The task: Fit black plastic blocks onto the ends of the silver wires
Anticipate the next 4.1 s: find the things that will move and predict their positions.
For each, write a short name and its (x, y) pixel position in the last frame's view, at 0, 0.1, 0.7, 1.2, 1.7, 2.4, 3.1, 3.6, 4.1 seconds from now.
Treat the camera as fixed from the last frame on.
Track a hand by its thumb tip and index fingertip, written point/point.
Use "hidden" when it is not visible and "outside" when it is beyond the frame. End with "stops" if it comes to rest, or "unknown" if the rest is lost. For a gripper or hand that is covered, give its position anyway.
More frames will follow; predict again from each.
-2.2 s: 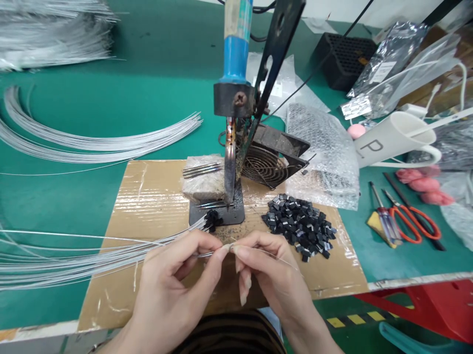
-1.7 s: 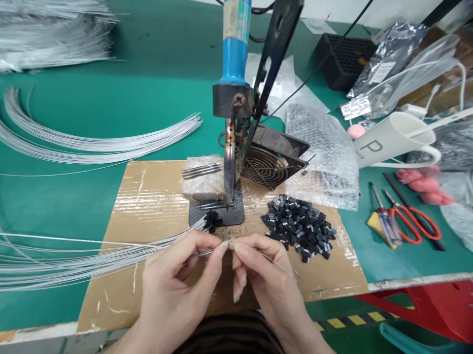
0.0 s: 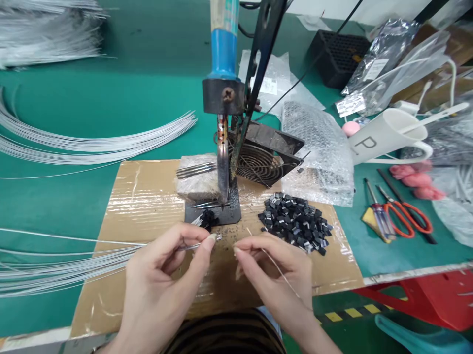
pair of silver wires: (78, 239) (77, 238) (76, 236) (80, 236) (78, 235) (78, 217) (76, 208) (74, 209) (72, 209)
thin solder wire: (277, 267) (273, 276) (279, 267) (275, 264) (273, 263) (270, 258) (267, 246) stops
small black plastic block: (236, 251) (228, 251) (234, 245) (228, 245) (228, 245) (226, 223) (224, 208) stops
left hand: (206, 242)/(204, 246) (206, 242)/(203, 246) (209, 246)/(206, 253) (220, 247)/(220, 257) (220, 245)/(221, 254) (217, 225)/(216, 233) (217, 212)/(217, 217) stops
right hand: (238, 250)/(234, 251) (229, 254)/(223, 251) (236, 243)/(233, 240) (229, 241)/(224, 241) (232, 238)/(225, 239) (250, 231)/(252, 248) (239, 223)/(244, 234) stops

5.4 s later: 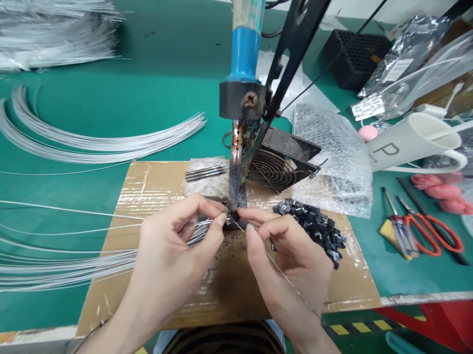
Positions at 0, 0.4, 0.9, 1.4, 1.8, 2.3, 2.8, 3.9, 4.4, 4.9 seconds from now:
pair of silver wires: (81, 211) (80, 213) (77, 212) (75, 212) (77, 211) (75, 211) (72, 211) (69, 212) (71, 212) (24, 236)
thin solder wire: (279, 269) (278, 270) (278, 270) (277, 271) (275, 272) (275, 273) (273, 274) (272, 275) (271, 275) (361, 256)
small black plastic block: (234, 216) (234, 217) (235, 218) (234, 218) (234, 219) (234, 219) (235, 220) (234, 221) (234, 222) (210, 224)
left hand: (226, 218)/(228, 224) (223, 220)/(225, 227) (225, 221)/(227, 227) (225, 221)/(227, 226) (224, 222)/(226, 229) (225, 221)/(226, 229) (224, 223)/(225, 232) (223, 223)/(226, 232) (221, 223)/(223, 232) (186, 239)/(193, 238)
right hand: (247, 231)/(253, 247) (247, 234)/(251, 248) (247, 234)/(253, 248) (246, 232)/(249, 245) (245, 233)/(248, 244) (243, 236)/(246, 245) (244, 236)/(244, 245) (244, 235)/(243, 242) (244, 237)/(244, 246) (390, 246)/(328, 229)

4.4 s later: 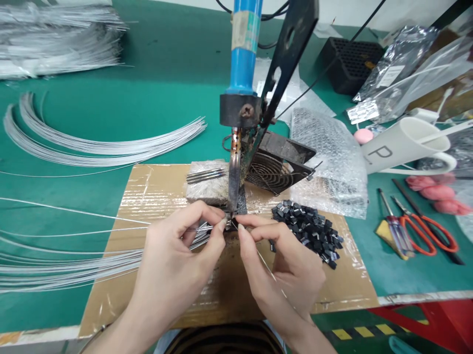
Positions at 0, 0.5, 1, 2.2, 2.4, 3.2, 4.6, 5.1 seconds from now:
pair of silver wires: (81, 212) (35, 236) outside hidden hidden hidden hidden hidden
pair of silver wires: hidden hidden hidden (52, 228) (50, 240) (55, 250) (89, 243) (91, 242)
thin solder wire: (270, 272) (357, 255) (342, 267) (298, 284) (268, 279) (271, 291) (273, 268) (271, 266)
small black plastic block: (234, 222) (211, 225) hidden hidden hidden hidden hidden hidden
left hand: (221, 224)/(224, 232) (188, 239)/(194, 239) (153, 177)/(150, 174) (119, 232)/(124, 229) (150, 261)/(146, 274) (215, 289)/(226, 280) (226, 257)/(223, 270) (227, 259)/(224, 275)
right hand: (244, 236)/(244, 245) (383, 245)/(325, 229) (365, 258)/(309, 245) (272, 266)/(263, 283) (234, 273)/(237, 284) (232, 277)/(237, 300) (238, 259)/(233, 260) (240, 257)/(236, 268)

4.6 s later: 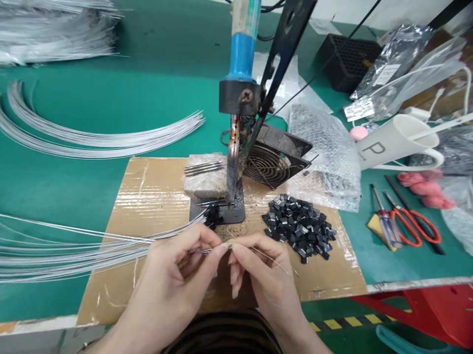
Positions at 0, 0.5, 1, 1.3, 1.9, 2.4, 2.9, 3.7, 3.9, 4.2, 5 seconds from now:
pair of silver wires: (85, 231) (87, 230) (87, 230) (87, 233) (87, 235) (87, 236) (87, 230) (91, 235) stops
thin solder wire: (268, 257) (267, 255) (265, 255) (266, 257) (271, 259) (270, 259) (269, 251) (268, 260) (302, 248) (301, 269) (296, 259)
small black plastic block: hidden hidden hidden hidden hidden hidden hidden hidden (269, 232) (268, 230) (251, 242)
left hand: (223, 247)/(220, 260) (225, 249)/(221, 264) (224, 247)/(222, 260) (225, 246)/(224, 259) (225, 240)/(223, 253) (225, 244)/(223, 259) (226, 249)/(222, 261) (224, 247)/(223, 251) (212, 238)/(211, 241) (215, 238)/(213, 243) (215, 243)/(213, 248)
right hand: (235, 248)/(230, 250) (237, 246)/(233, 257) (237, 242)/(231, 252) (237, 243)/(232, 251) (237, 242)/(228, 243) (235, 244)/(229, 249) (236, 244)/(235, 257) (242, 243)/(233, 246) (313, 237)/(277, 233) (274, 235)/(271, 229) (252, 237)/(252, 234)

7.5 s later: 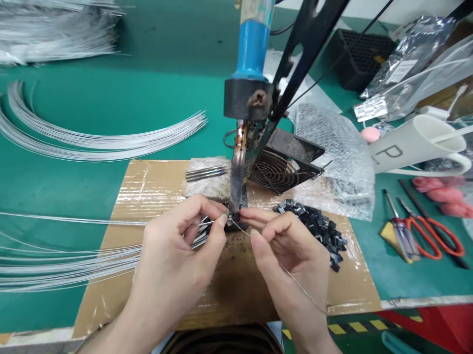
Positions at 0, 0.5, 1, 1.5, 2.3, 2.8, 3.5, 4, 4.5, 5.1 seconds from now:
thin solder wire: (285, 270) (286, 271) (287, 271) (286, 273) (282, 276) (280, 278) (278, 278) (276, 280) (275, 280) (270, 278)
right hand: (251, 234)/(258, 245) (252, 234)/(259, 246) (251, 234)/(260, 247) (250, 235)/(258, 248) (250, 238)/(256, 250) (245, 240)/(253, 251) (246, 240)/(253, 251) (245, 242)/(250, 252) (244, 243)/(250, 250) (242, 243)/(247, 249)

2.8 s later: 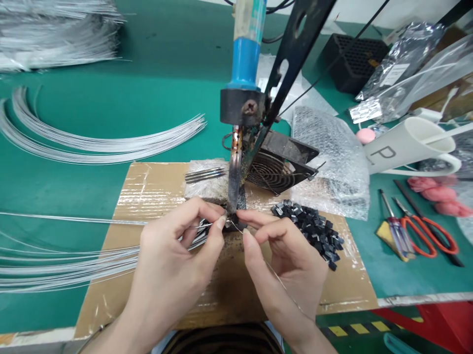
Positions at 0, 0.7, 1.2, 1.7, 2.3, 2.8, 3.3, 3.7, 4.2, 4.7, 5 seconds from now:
pair of silver wires: (81, 219) (78, 220) (78, 220) (83, 218) (81, 219) (79, 219) (77, 219) (75, 219) (75, 220) (54, 264) (47, 266)
thin solder wire: (276, 274) (274, 275) (272, 277) (272, 277) (267, 275) (267, 276) (266, 276) (266, 276) (267, 277) (342, 265) (318, 257)
small black plastic block: (234, 218) (234, 220) (234, 219) (234, 220) (234, 221) (234, 221) (234, 221) (233, 222) (234, 224) (209, 225) hidden
left hand: (223, 223)/(225, 230) (223, 223)/(224, 230) (222, 224)/(223, 231) (223, 224)/(224, 231) (222, 226)/(225, 234) (222, 224)/(226, 233) (220, 225)/(223, 233) (220, 226)/(224, 234) (219, 226)/(222, 236) (182, 241)/(190, 236) (193, 234)/(199, 231)
right hand: (243, 239)/(250, 249) (244, 239)/(250, 249) (243, 241)/(248, 250) (242, 242)/(248, 248) (240, 242)/(244, 247) (240, 242)/(244, 245) (241, 241)/(243, 247) (241, 242)/(241, 244) (242, 241)/(244, 248) (360, 250)/(307, 236) (336, 250)/(290, 241)

